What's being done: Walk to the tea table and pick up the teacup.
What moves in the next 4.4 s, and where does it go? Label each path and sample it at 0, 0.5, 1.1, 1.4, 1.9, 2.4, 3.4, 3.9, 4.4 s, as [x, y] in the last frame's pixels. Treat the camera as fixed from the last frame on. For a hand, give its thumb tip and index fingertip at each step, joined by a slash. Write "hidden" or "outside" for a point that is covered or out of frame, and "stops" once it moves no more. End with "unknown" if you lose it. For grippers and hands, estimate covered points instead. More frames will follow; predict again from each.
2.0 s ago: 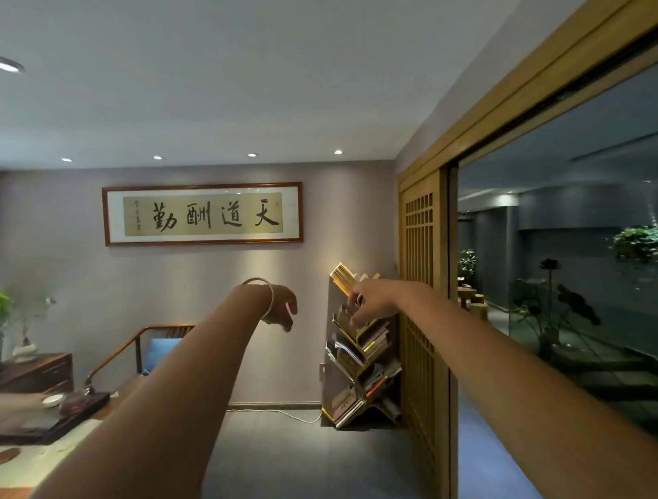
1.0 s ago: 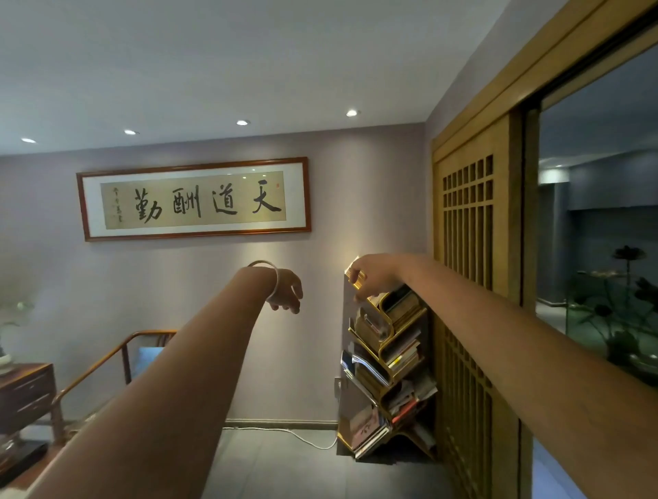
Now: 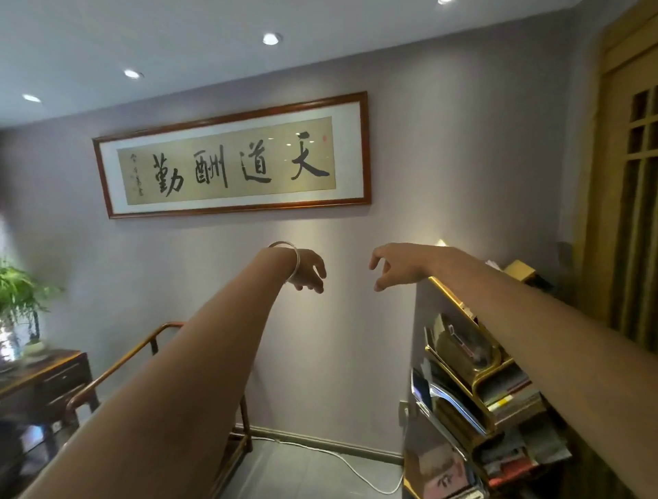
left hand: [321, 290]/[322, 280] [287, 274]/[284, 267] [192, 270]/[187, 267] [147, 286]/[144, 284] [56, 291]/[46, 289] outside outside outside outside
right hand: [372, 288]/[369, 269] [323, 269]/[318, 258] [223, 263]/[218, 255] [178, 270]/[172, 263] [88, 281]/[77, 275] outside outside outside outside

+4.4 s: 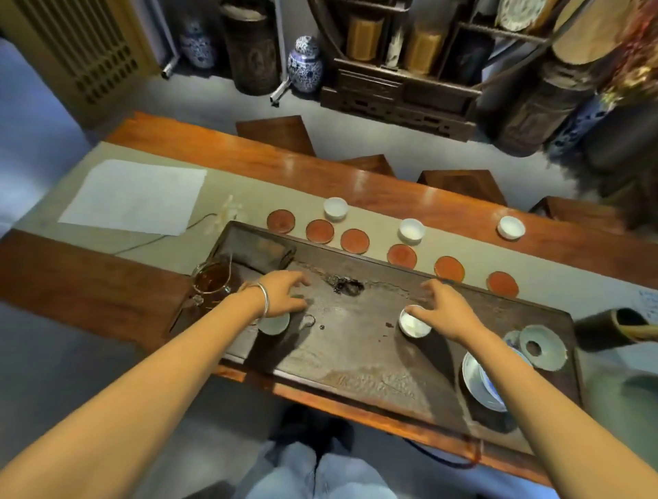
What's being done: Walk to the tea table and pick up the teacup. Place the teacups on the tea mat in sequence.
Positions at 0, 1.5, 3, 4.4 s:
small white teacup: [273, 322] [299, 243] [281, 214] [279, 214]
small white teacup: [413, 322] [364, 245] [319, 225] [319, 225]
left hand: [308, 305]/[306, 284] [310, 256]/[301, 228] [292, 224]/[281, 197] [341, 221]/[325, 202]
right hand: [405, 310]/[421, 289] [352, 255]/[368, 235] [309, 232]/[328, 217] [395, 238]/[419, 223]

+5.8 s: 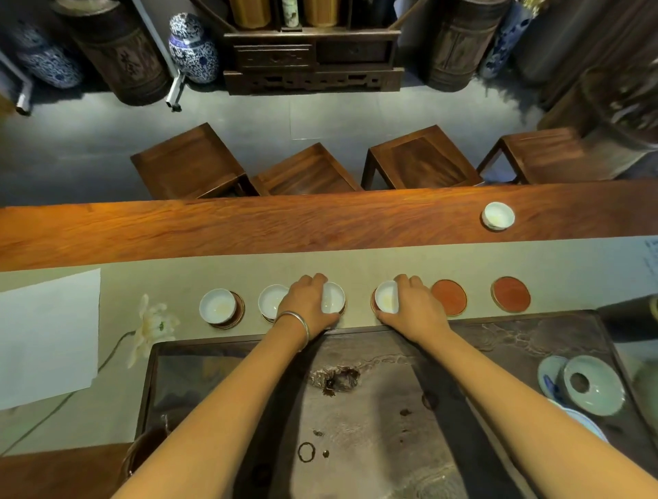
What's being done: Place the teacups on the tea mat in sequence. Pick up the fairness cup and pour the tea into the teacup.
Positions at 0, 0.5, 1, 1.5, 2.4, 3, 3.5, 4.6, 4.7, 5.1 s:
small white teacup: [498, 216] [498, 216] [498, 216] [496, 214] [474, 257] [454, 296] [452, 293] [434, 311] stops
glass fairness cup (tea pitcher): [147, 453] [147, 453] [147, 453] [147, 453] [147, 453] [147, 453] [147, 453] [159, 466] [160, 464] [162, 461]
left hand: [337, 313]/[325, 280] [348, 309]/[336, 281] [368, 340]/[362, 330] [371, 335]/[362, 329] [366, 341]/[362, 329] [353, 358]/[356, 346] [351, 358]/[357, 345] outside outside outside
right hand: [374, 309]/[395, 285] [383, 297]/[413, 276] [477, 248]/[504, 231] [478, 224]/[512, 209] [456, 270]/[479, 248] [436, 307]/[460, 290] [427, 300]/[464, 273] outside/[167, 425] outside/[168, 422] outside/[167, 419]

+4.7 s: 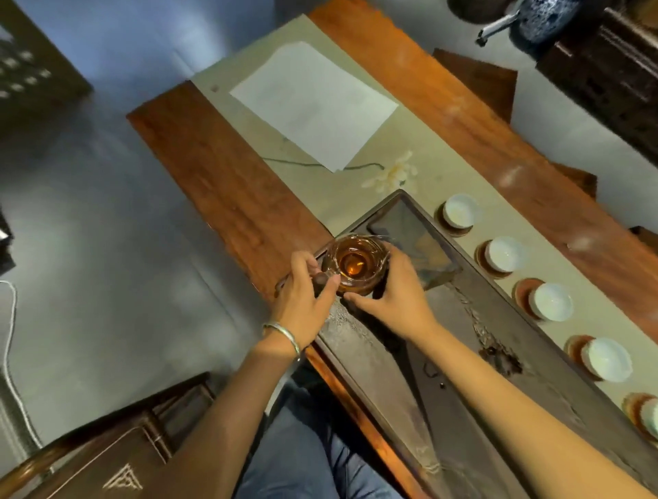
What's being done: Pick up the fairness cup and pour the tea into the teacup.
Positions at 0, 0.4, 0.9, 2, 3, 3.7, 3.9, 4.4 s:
glass fairness cup (tea pitcher): [357, 262] [355, 262] [388, 247] [430, 194] [439, 194] stops
left hand: [339, 276]/[318, 266] [336, 267]/[316, 269] [373, 250]/[372, 253] [438, 163]/[432, 176] [454, 160]/[443, 172] stops
right hand: [345, 298]/[374, 245] [338, 295]/[373, 242] [364, 274]/[406, 225] [391, 203]/[445, 194] [409, 200]/[448, 194] [406, 199]/[446, 195] [408, 199]/[444, 193] [417, 199]/[443, 192]

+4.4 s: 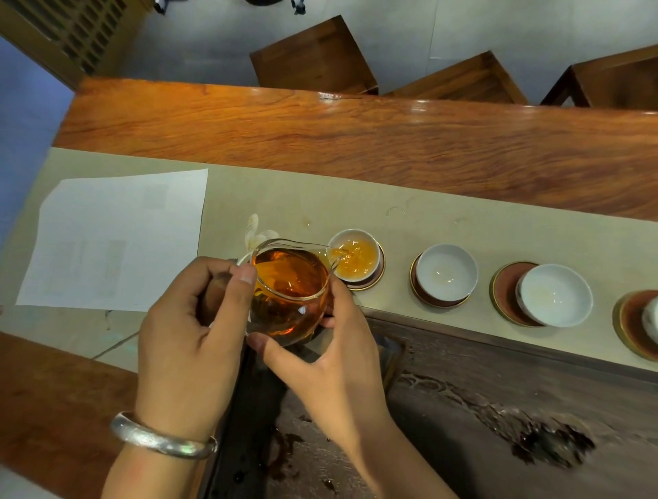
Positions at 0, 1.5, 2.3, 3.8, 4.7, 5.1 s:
glass fairness cup (tea pitcher): [289, 290] [288, 291] [318, 297] [398, 309] [396, 303] [393, 301]
left hand: [245, 268]/[254, 287] [251, 271]/[257, 290] [269, 299]/[280, 303] [387, 300]/[385, 308] [389, 288]/[384, 300] [388, 286]/[381, 296]
right hand: [245, 346]/[304, 262] [244, 348]/[304, 263] [280, 367]/[331, 262] [344, 361]/[396, 278] [344, 353]/[396, 273] [344, 352]/[391, 275]

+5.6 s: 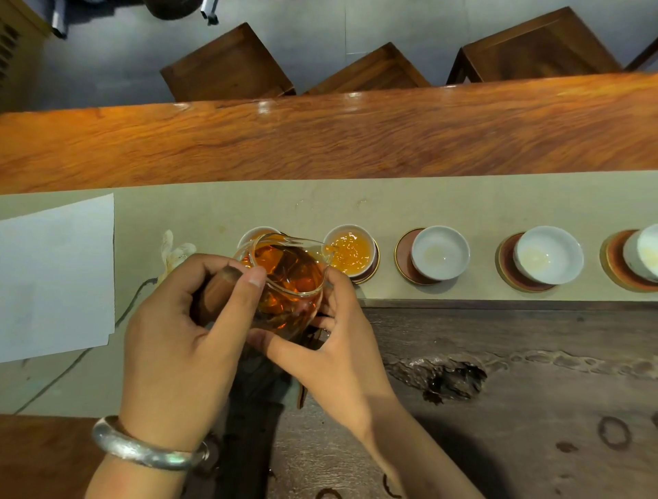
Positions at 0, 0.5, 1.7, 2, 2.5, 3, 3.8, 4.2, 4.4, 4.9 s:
glass fairness cup (tea pitcher): [282, 284] [282, 284] [281, 285] [277, 290] [322, 300] [395, 296] [416, 281] stops
left hand: [252, 269]/[255, 279] [254, 270]/[256, 279] [249, 276]/[253, 284] [241, 287]/[246, 291] [290, 306]/[298, 309] [375, 295]/[375, 300] [420, 262]/[409, 272] [428, 254]/[414, 270] stops
right hand: [245, 341]/[294, 262] [244, 343]/[293, 265] [241, 348]/[294, 262] [244, 352]/[290, 266] [290, 365]/[336, 265] [353, 353]/[401, 263] [372, 335]/[405, 258] [378, 331]/[406, 259] [376, 333]/[406, 260] [376, 336]/[406, 257]

